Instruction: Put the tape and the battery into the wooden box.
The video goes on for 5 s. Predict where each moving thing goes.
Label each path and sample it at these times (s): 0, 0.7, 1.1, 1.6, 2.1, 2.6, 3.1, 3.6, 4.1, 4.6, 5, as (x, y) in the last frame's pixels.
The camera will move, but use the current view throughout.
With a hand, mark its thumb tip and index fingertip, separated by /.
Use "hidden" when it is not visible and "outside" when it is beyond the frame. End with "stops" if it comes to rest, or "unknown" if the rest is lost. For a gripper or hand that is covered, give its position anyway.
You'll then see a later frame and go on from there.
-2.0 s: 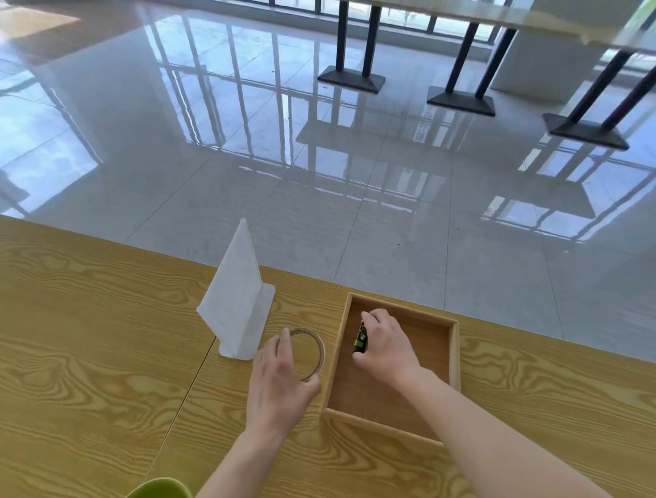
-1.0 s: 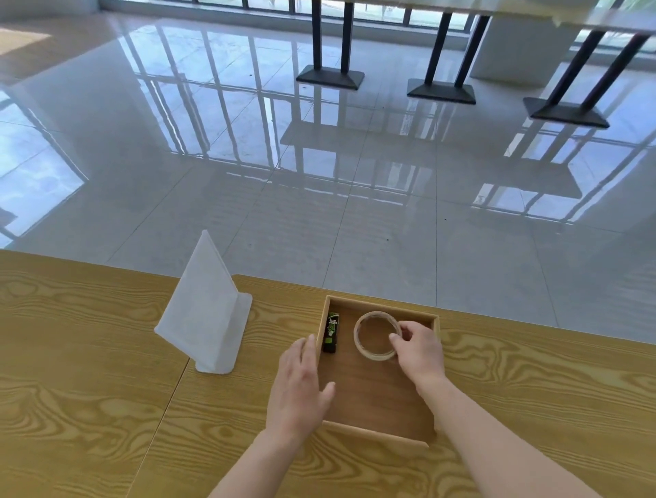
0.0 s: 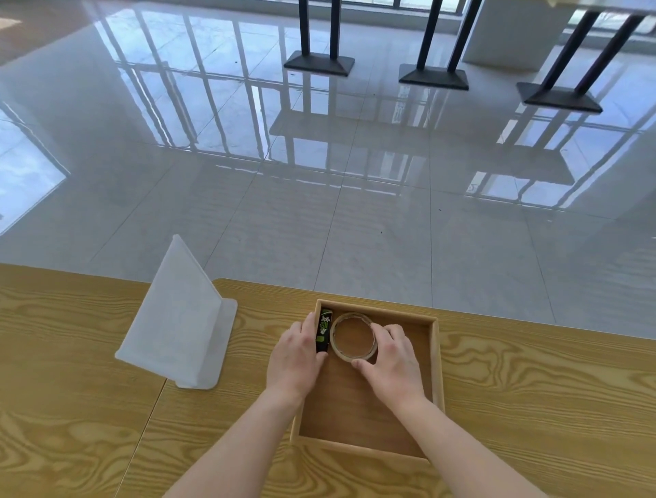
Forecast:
roll of clear tape: (354, 337) (277, 332) stops
shallow wooden box: (370, 378) (370, 378) (356, 377) (312, 361) (302, 365) (299, 367) (299, 366) (297, 367) stops
white acrylic sign stand: (176, 316) (176, 316) (176, 316) (176, 316) (176, 316) (176, 316) (176, 316) (176, 316) (176, 316) (186, 315) (195, 311)
left hand: (327, 348)/(310, 307) (324, 410)/(318, 365) (324, 433)/(298, 378) (278, 417)/(252, 368) (258, 420)/(234, 371) (255, 425)/(231, 376) (254, 427)/(230, 373) (252, 426)/(230, 371) (247, 419)/(231, 370) (160, 366)/(165, 379) (163, 368)/(157, 393)
right hand: (353, 357)/(372, 320) (433, 389)/(441, 366) (422, 395)/(418, 384) (374, 367)/(372, 362) (357, 379)/(356, 371) (356, 383)/(354, 365) (355, 382)/(357, 356) (355, 385)/(357, 362) (351, 389)/(352, 366) stops

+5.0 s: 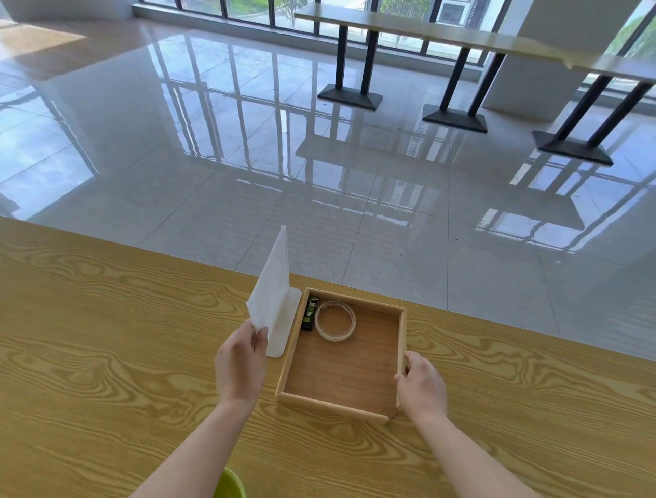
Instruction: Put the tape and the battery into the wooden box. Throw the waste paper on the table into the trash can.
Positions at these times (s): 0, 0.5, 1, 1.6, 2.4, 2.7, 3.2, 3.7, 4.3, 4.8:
left hand: (259, 331)/(257, 349) (258, 330)/(259, 346) (276, 365)/(257, 348) (311, 390)/(297, 350) (416, 392)/(408, 334) (505, 432)/(503, 362) outside outside outside outside
right hand: (400, 372)/(404, 352) (400, 374)/(404, 354) (401, 374)/(403, 354) (396, 375)/(408, 354) (459, 391)/(480, 359) (545, 450)/(568, 414) outside outside outside outside

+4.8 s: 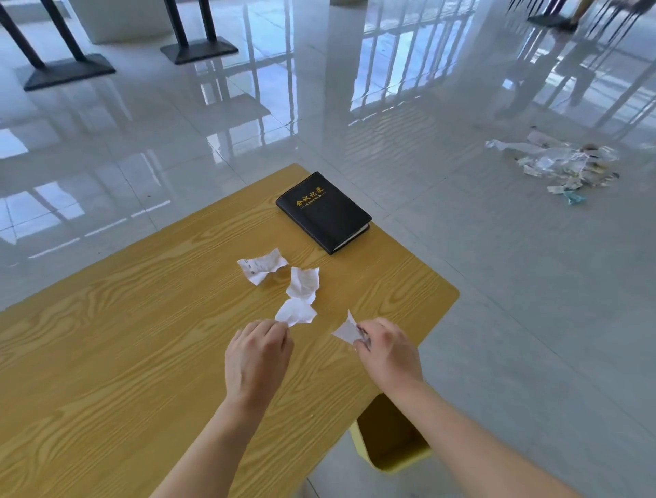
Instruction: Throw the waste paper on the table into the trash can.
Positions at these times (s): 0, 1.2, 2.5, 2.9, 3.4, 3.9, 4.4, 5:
crumpled white paper scrap: (352, 331) (417, 420) hidden hidden hidden hidden hidden hidden
crumpled white paper scrap: (295, 312) (401, 420) hidden hidden hidden hidden hidden hidden
crumpled white paper scrap: (262, 266) (262, 266) (262, 266) (262, 266) (262, 266) (266, 262) (265, 273) (322, 289)
crumpled white paper scrap: (303, 283) (303, 283) (303, 283) (303, 283) (303, 283) (296, 284) (302, 301) (351, 310)
left hand: (280, 332)/(279, 349) (397, 432)/(397, 437) (466, 434)/(455, 401) (455, 407)/(439, 360) (312, 331)/(297, 302) (265, 277)/(265, 267) (237, 306)/(252, 302) (301, 312)/(308, 314)
right hand: (360, 338)/(360, 336) (435, 418)/(432, 420) (482, 408)/(477, 387) (484, 368)/(474, 338) (366, 317)/(362, 294) (294, 290)/(299, 276) (321, 302)/(307, 298) (370, 307)/(355, 305)

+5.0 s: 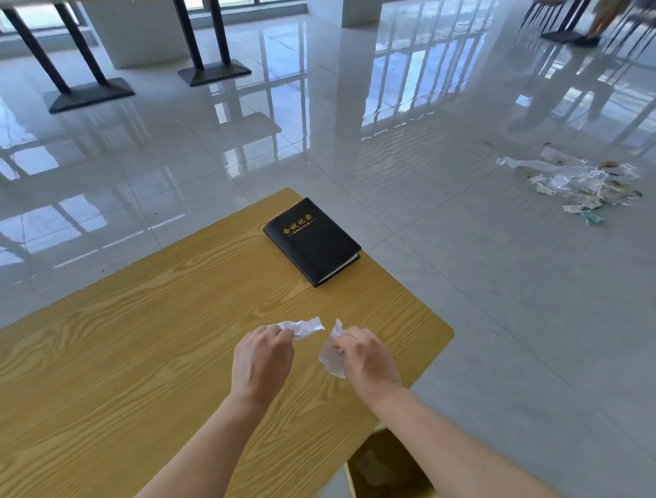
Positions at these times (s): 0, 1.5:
crumpled white paper scrap: (301, 328) (391, 472)
crumpled white paper scrap: (333, 351) (425, 475)
left hand: (275, 356)/(281, 359) (381, 472)/(380, 474)
right hand: (350, 351)/(335, 348) (440, 475)/(432, 475)

